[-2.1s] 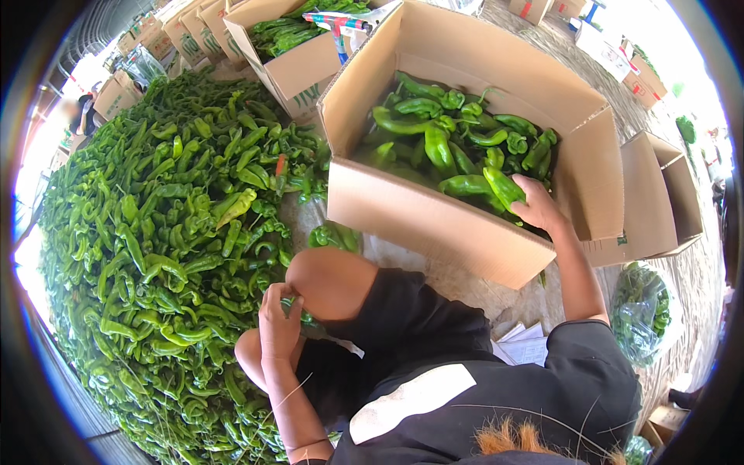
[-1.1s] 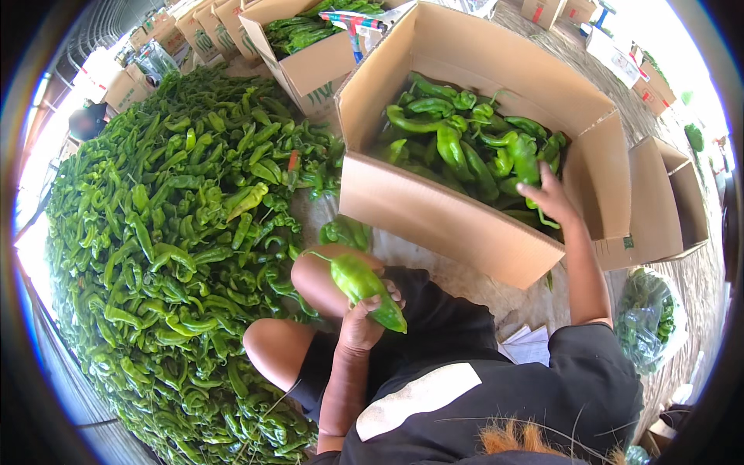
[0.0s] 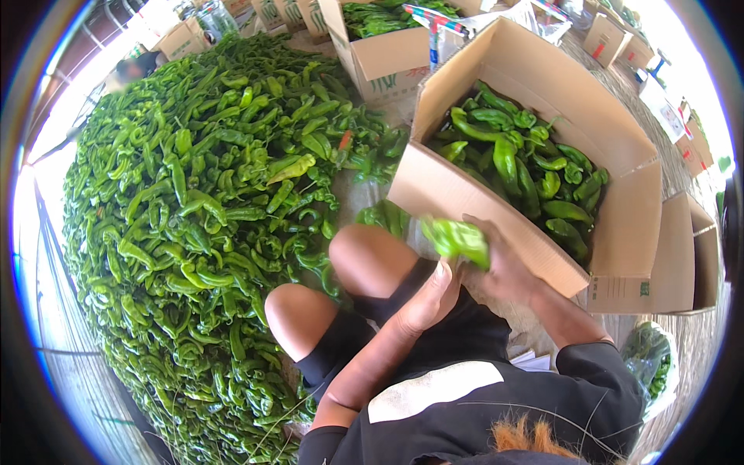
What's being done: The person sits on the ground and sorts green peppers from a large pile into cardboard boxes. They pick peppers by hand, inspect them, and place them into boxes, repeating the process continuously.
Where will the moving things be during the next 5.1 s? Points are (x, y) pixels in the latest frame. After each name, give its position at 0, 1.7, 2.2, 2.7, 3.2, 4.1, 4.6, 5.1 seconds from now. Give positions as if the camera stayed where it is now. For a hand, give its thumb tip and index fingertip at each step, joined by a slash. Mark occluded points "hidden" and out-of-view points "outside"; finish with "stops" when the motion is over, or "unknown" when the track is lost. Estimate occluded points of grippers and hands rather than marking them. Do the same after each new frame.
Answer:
curled green pepper: (374, 217) hidden hidden (378, 222) (347, 197) hidden hidden hidden
left hand: (439, 264)/(472, 235) (227, 205)/(260, 183) (182, 348)/(174, 325) (183, 355)/(185, 338) (192, 346)/(196, 314) (245, 345)/(244, 340) (261, 339)/(251, 340) (264, 348)/(251, 343)
right hand: (472, 266)/(474, 223) (269, 160)/(268, 141) (338, 174)/(344, 162) (378, 235)/(379, 203) (364, 187)/(336, 189) (262, 263)/(260, 261) (272, 300)/(266, 298) (276, 312)/(265, 309)

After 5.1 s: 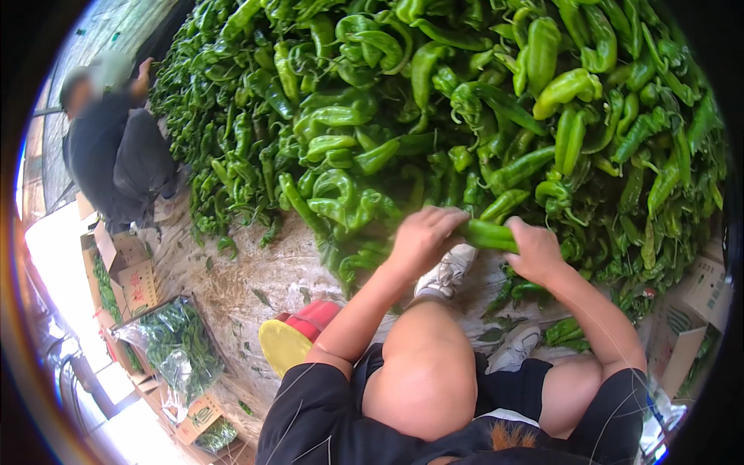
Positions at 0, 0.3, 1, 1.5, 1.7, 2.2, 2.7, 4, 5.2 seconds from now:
long-stemmed green pepper: (488, 236) (606, 228) (601, 216) (599, 245) (593, 253) (612, 273) (634, 290) outside outside
long bent green pepper: hidden hidden hidden (454, 192) (478, 209) (596, 251) (618, 271) outside (610, 457)
dark green pepper: hidden hidden hidden hidden hidden hidden (501, 235) (591, 445) hidden
left hand: (455, 238)/(462, 215) (469, 198)/(478, 188) (452, 201)/(451, 174) (435, 214)/(430, 185) (459, 227)/(464, 192) (485, 214)/(488, 195) (486, 256)/(481, 234) (602, 450)/(619, 425) (539, 459)/(550, 444)
right hand: (511, 251)/(513, 227) (593, 244)/(594, 235) (604, 239)/(592, 230) (596, 262)/(587, 255) (583, 271)/(576, 259) (579, 294)/(580, 273) (602, 315)/(604, 283) outside (586, 463)/(595, 463)

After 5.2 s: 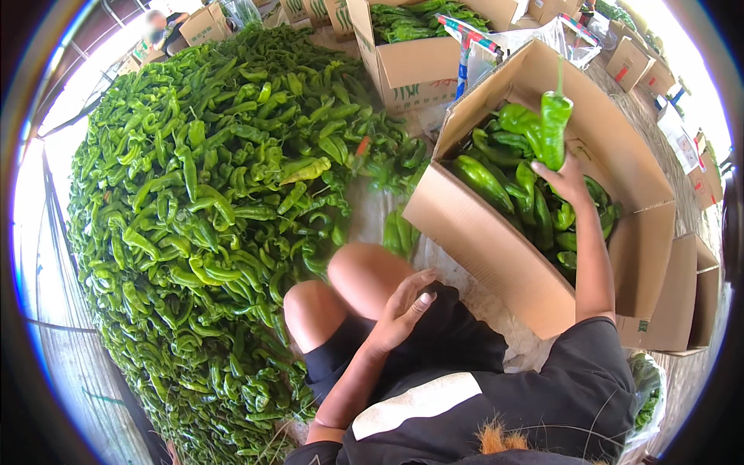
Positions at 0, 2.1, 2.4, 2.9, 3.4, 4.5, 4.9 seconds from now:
long-stemmed green pepper: (555, 130) hidden (485, 182) stops
long bent green pepper: (523, 123) hidden (498, 161) stops
wrinkled green pepper: hidden hidden hidden (266, 316) (296, 260) (284, 256) (282, 249)
straight glossy green pepper: hidden hidden hidden hidden hidden (273, 300) (273, 270)
left hand: (431, 297)/(435, 275) (319, 361)/(311, 337) (256, 319)/(252, 322) (263, 323)/(277, 314) (276, 309)/(269, 297) (263, 301)/(274, 292) (274, 286)/(271, 271)
right hand: (531, 166)/(539, 143) (478, 153)/(479, 129) (351, 222)/(342, 198) (308, 280)/(308, 276) (287, 262)/(290, 263) (282, 260)/(280, 260) (280, 265)/(280, 265)

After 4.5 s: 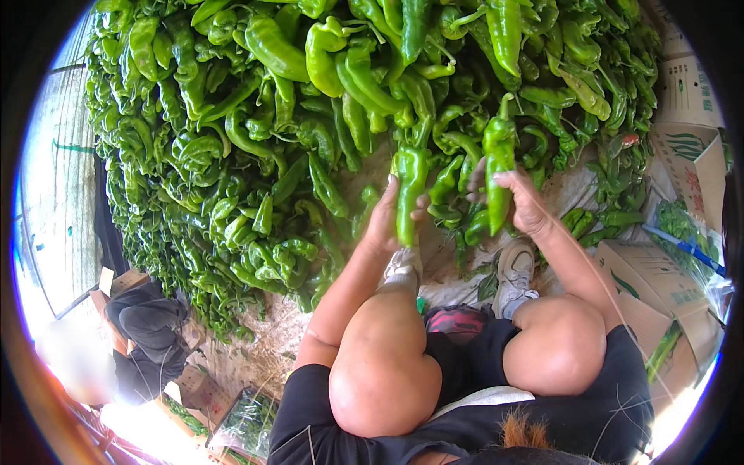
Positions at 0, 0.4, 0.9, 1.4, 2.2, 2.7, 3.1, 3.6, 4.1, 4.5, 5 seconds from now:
wrinkled green pepper: (499, 169) (504, 156) (510, 166) (507, 164) (535, 163) (661, 202) hidden (615, 451) (628, 423) (684, 370) hidden
straight glossy green pepper: (409, 186) (467, 170) (489, 149) (477, 154) (507, 153) (608, 180) hidden outside (593, 442) (668, 381) hidden
slim dark green pepper: (327, 186) (327, 186) (327, 186) (327, 186) (327, 186) (350, 182) (508, 298) (634, 442) outside hidden hidden
left hand: (390, 174)/(420, 177) (469, 220)/(456, 160) (481, 207)/(473, 172) (470, 185)/(469, 183) (359, 190)/(341, 190) (335, 183)/(365, 169) (478, 261)/(455, 168) (618, 410)/(636, 359) (609, 422)/(630, 382) (597, 404)/(603, 388) (583, 398)/(594, 387)
right hand: (497, 176)/(482, 159) (483, 174)/(473, 164) (499, 162)/(482, 157) (487, 168)/(478, 158) (508, 170)/(509, 148) (600, 222)/(602, 195) unknown

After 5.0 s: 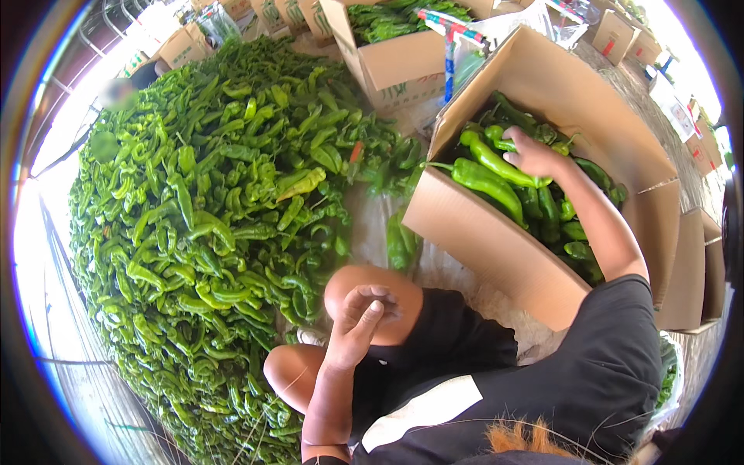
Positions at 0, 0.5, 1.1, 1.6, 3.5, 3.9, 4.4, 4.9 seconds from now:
broad green pepper: (395, 245) (395, 245) (395, 245) (395, 245) (412, 250) (546, 138) (512, 136) (518, 135)
left hand: (377, 304)/(384, 290) (392, 325)/(395, 310) (377, 342)/(380, 327) (347, 340)/(354, 326) (403, 277)/(425, 238) (422, 303)/(453, 282) (417, 300)/(444, 289) (421, 301)/(447, 290)
right hand: (509, 154)/(511, 136) (505, 157)/(515, 129) (493, 193)/(492, 160) (400, 258)/(425, 224) (499, 213)/(496, 158) (552, 163)/(555, 144) (511, 148)/(530, 124) (527, 151)/(533, 116)

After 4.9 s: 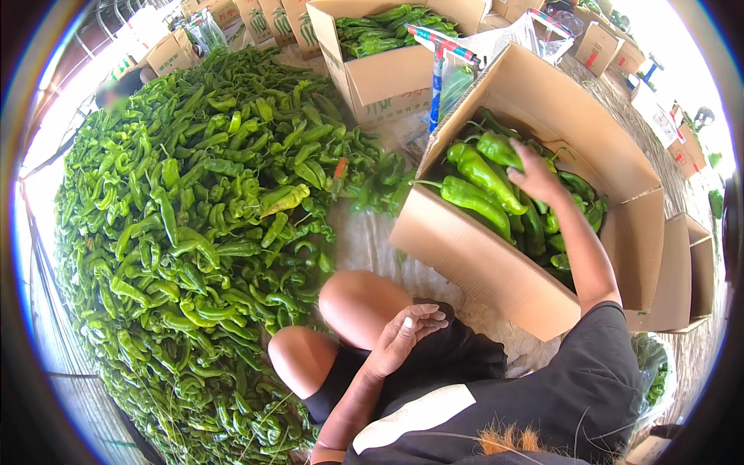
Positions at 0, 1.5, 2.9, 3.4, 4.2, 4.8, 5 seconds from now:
long pointed green pepper: hidden (406, 248) (341, 204) (238, 260) (502, 163) (505, 177) (505, 177)
thin curved green pepper: hidden hidden (323, 244) (255, 279) (511, 143) (500, 138) (500, 138)
left hand: (411, 320)/(436, 308) (246, 366)/(251, 337) (264, 349)/(261, 326) (248, 271)/(275, 240) (331, 312)/(371, 276) (314, 326)/(353, 291) (292, 354)/(332, 328)
right hand: (511, 167)/(516, 132) (390, 250)/(401, 247) (335, 235)/(338, 225) (277, 291)/(263, 235) (508, 172)/(516, 140) (447, 188)/(464, 157) (361, 254)/(367, 227)

